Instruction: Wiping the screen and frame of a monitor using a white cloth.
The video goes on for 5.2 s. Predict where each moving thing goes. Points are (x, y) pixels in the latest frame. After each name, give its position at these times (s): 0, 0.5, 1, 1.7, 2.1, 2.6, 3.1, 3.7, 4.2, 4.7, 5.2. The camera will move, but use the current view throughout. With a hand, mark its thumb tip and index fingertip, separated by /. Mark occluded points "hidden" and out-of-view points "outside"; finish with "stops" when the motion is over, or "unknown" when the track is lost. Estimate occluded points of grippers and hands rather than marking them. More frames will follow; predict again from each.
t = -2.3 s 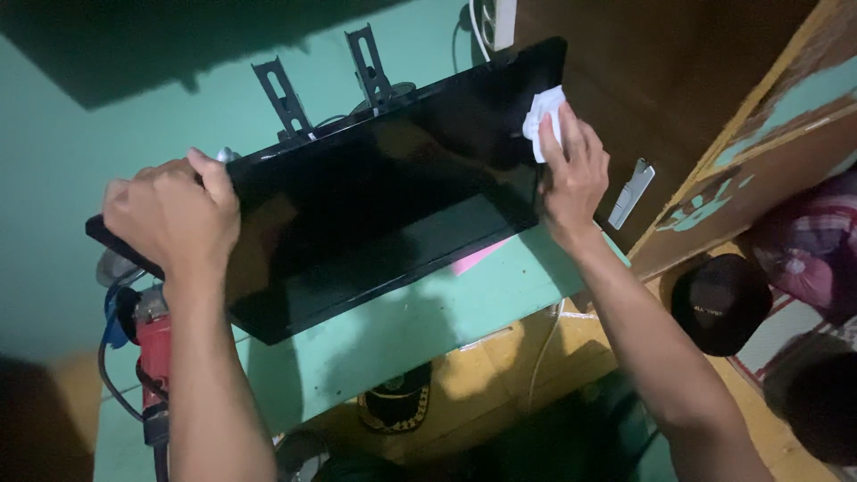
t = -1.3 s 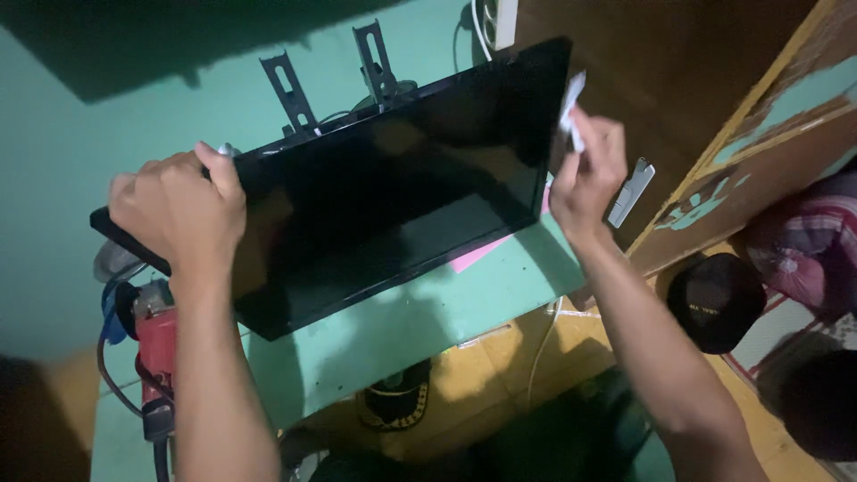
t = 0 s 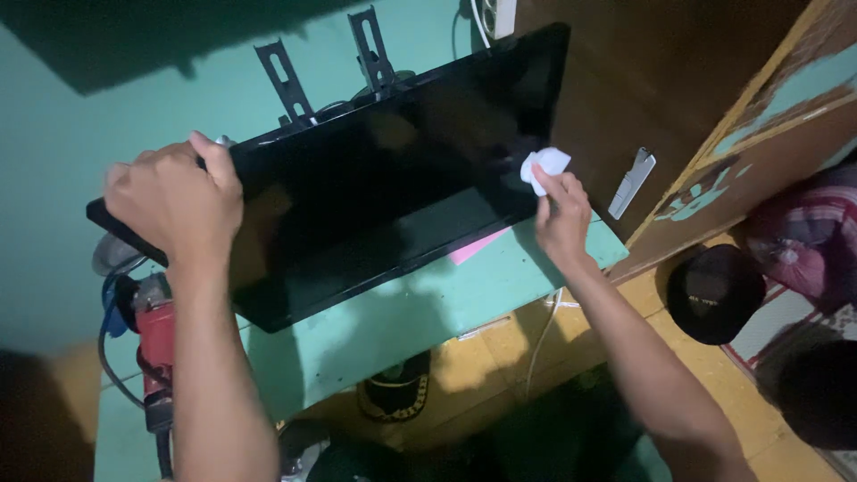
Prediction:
white cloth: (544, 169) (512, 39) (399, 92) (414, 94) (367, 104) (259, 147) (130, 193) (133, 191) (93, 204) (162, 200) (111, 205)
black flat-screen monitor: (382, 187) (373, 191) (372, 200) (360, 205) (380, 194) (373, 197) (372, 195) (382, 192) (341, 209) (341, 206) (359, 197)
left hand: (193, 150)/(198, 180) (189, 152)/(195, 172) (200, 147)/(205, 170) (127, 231)/(166, 227) (210, 284)/(224, 277) (202, 295)/(233, 276) (203, 297)/(235, 279) (215, 290)/(242, 281) (134, 247)/(68, 203) (146, 188)/(154, 174) (85, 206)/(88, 183)
right hand: (547, 196)/(533, 168) (529, 79)/(511, 49) (415, 134)/(391, 90) (430, 124)/(404, 93) (386, 141)/(354, 109) (294, 179)/(249, 148) (174, 223)/(119, 191) (172, 218)/(123, 185) (141, 231)/(99, 201) (309, 113)/(306, 113) (373, 97)/(379, 107)

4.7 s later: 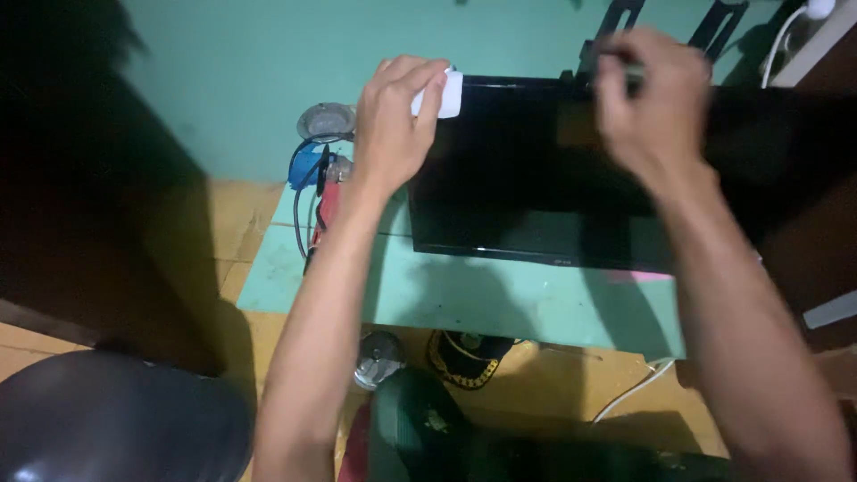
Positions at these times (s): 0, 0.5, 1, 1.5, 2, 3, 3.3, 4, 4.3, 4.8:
white cloth: (439, 94) (393, 80) (383, 105) (386, 130) (395, 142) (399, 138) (411, 187) (447, 141) (455, 185) (484, 152)
left hand: (438, 78)/(444, 68) (379, 72)/(386, 53) (381, 96)/(367, 72) (389, 137)/(372, 112) (404, 154)/(398, 133) (405, 155)/(404, 134) (412, 204)/(415, 183) (460, 151)/(467, 128) (462, 195)/(475, 178) (483, 169)/(499, 156)
right hand: (614, 68)/(607, 65) (683, 77)/(675, 90) (674, 80)/(668, 87) (671, 78)/(664, 86) (671, 77)/(663, 84) (676, 79)/(671, 94) (675, 72)/(672, 89) (666, 71)/(665, 81) stops

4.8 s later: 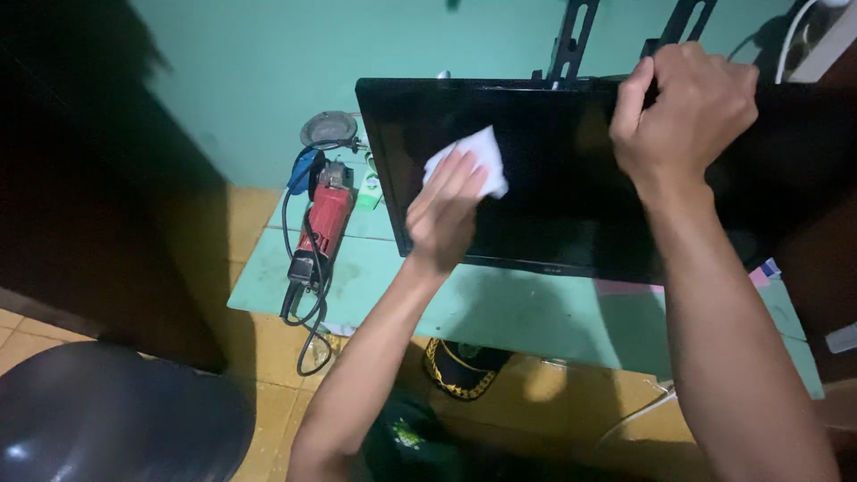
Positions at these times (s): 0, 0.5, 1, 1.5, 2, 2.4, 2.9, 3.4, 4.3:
white cloth: (469, 163) (502, 197) (499, 209) (536, 176) (503, 92) (493, 80) (502, 86) (473, 83) (428, 88)
left hand: (469, 180)/(483, 167) (503, 211)/(527, 199) (499, 238)/(522, 215) (546, 197)/(564, 180) (504, 109)/(520, 81) (511, 90)/(521, 72) (519, 96)/(533, 79) (465, 111)/(493, 75) (458, 121)/(456, 67)

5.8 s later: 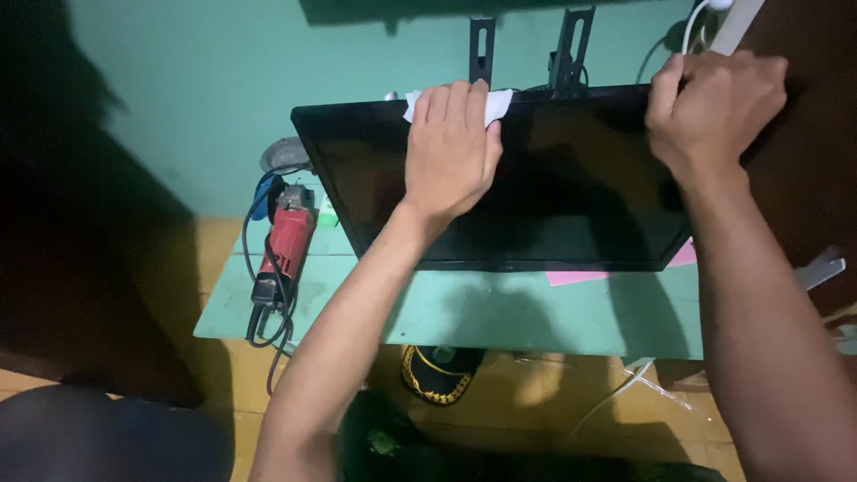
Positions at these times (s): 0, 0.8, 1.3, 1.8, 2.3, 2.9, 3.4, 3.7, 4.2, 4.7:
white cloth: (458, 106) (340, 118) (436, 115) (330, 119) (454, 113) (310, 129) (343, 223) (323, 178) (353, 238) (392, 179)
black flat-screen monitor: (516, 182) (525, 183) (527, 188) (526, 191) (527, 188) (535, 187) (533, 184) (534, 185) (537, 182) (518, 179)
left hand: (497, 131)/(483, 85) (357, 136)/(346, 103) (453, 144)/(451, 89) (353, 136)/(344, 98) (472, 135)/(468, 85) (316, 147)/(322, 133) (347, 232)/(355, 227) (329, 190)/(338, 182) (355, 246)/(353, 226) (418, 204)/(394, 165)
right hand: (689, 82)/(680, 91) (698, 87)/(694, 92) (708, 97)/(707, 109) (712, 94)/(708, 110) (713, 91)/(710, 107) (716, 72)/(696, 92) (712, 74)/(694, 68) (693, 70)/(693, 63) (688, 78)/(693, 66) (702, 73)/(684, 84)

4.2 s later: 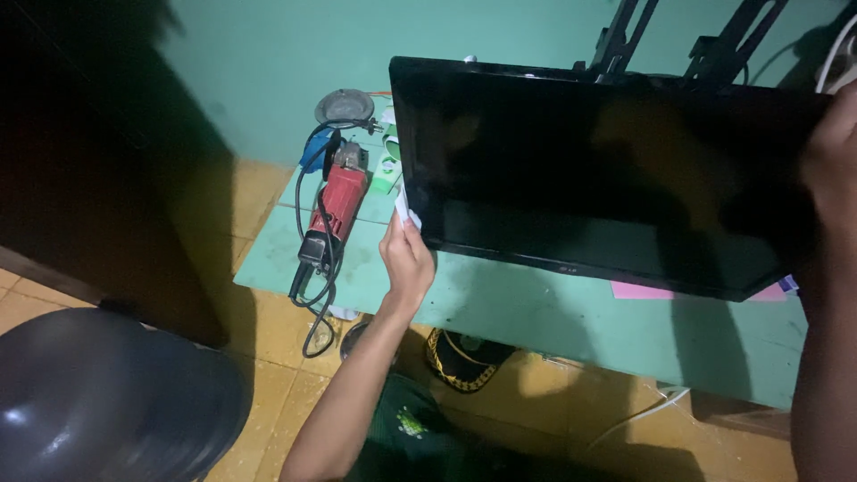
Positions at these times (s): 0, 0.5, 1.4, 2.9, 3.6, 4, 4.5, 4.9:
white cloth: (406, 210) (468, 155) (398, 161) (458, 235) (505, 136) (586, 200) (538, 86) (605, 89)
black flat-screen monitor: (603, 182) (586, 177) (580, 176) (574, 166) (574, 172) (577, 170) (580, 177) (575, 171)
left hand: (408, 219)/(408, 198) (490, 187)/(473, 140) (422, 188)/(380, 161) (467, 247)/(452, 224) (505, 167)/(505, 118) (578, 237)/(591, 196) (533, 123)/(546, 69) (595, 120)/(622, 69)
right hand: (811, 94)/(819, 81) (841, 90)/(809, 100) (830, 94)/(802, 114) (819, 96)/(799, 114) (815, 87)/(790, 99) (820, 90)/(798, 95) (822, 89)/(789, 98) (826, 77)/(791, 100)

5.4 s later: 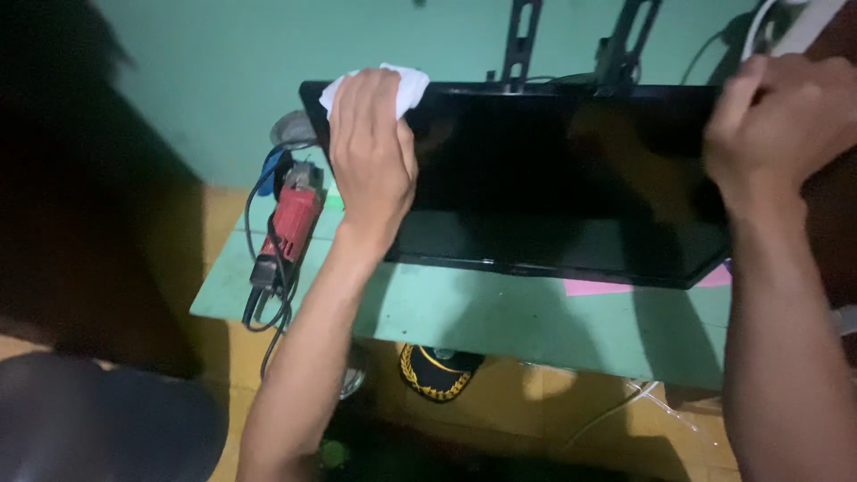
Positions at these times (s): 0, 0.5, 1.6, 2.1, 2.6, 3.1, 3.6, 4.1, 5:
white cloth: (378, 91) (476, 105) (400, 96) (364, 88) (370, 100) (366, 86) (402, 136) (445, 179) (470, 189)
black flat-screen monitor: (529, 182) (530, 187) (537, 183) (548, 182) (552, 177) (578, 183) (540, 189) (539, 180) (528, 176)
left hand: (399, 119)/(395, 73) (473, 136)/(486, 83) (399, 128)/(406, 85) (381, 112)/(384, 77) (385, 112)/(389, 91) (387, 109)/(389, 64) (417, 172)/(418, 120) (458, 203)/(465, 165) (468, 204)/(465, 170)
right hand: (760, 94)/(744, 113) (747, 103)/(735, 125) (752, 96)/(740, 121) (752, 85)/(740, 104) (707, 273)/(748, 247) (681, 299)/(730, 269) (673, 312)/(734, 271) (698, 304)/(722, 273) (694, 296)/(716, 268)

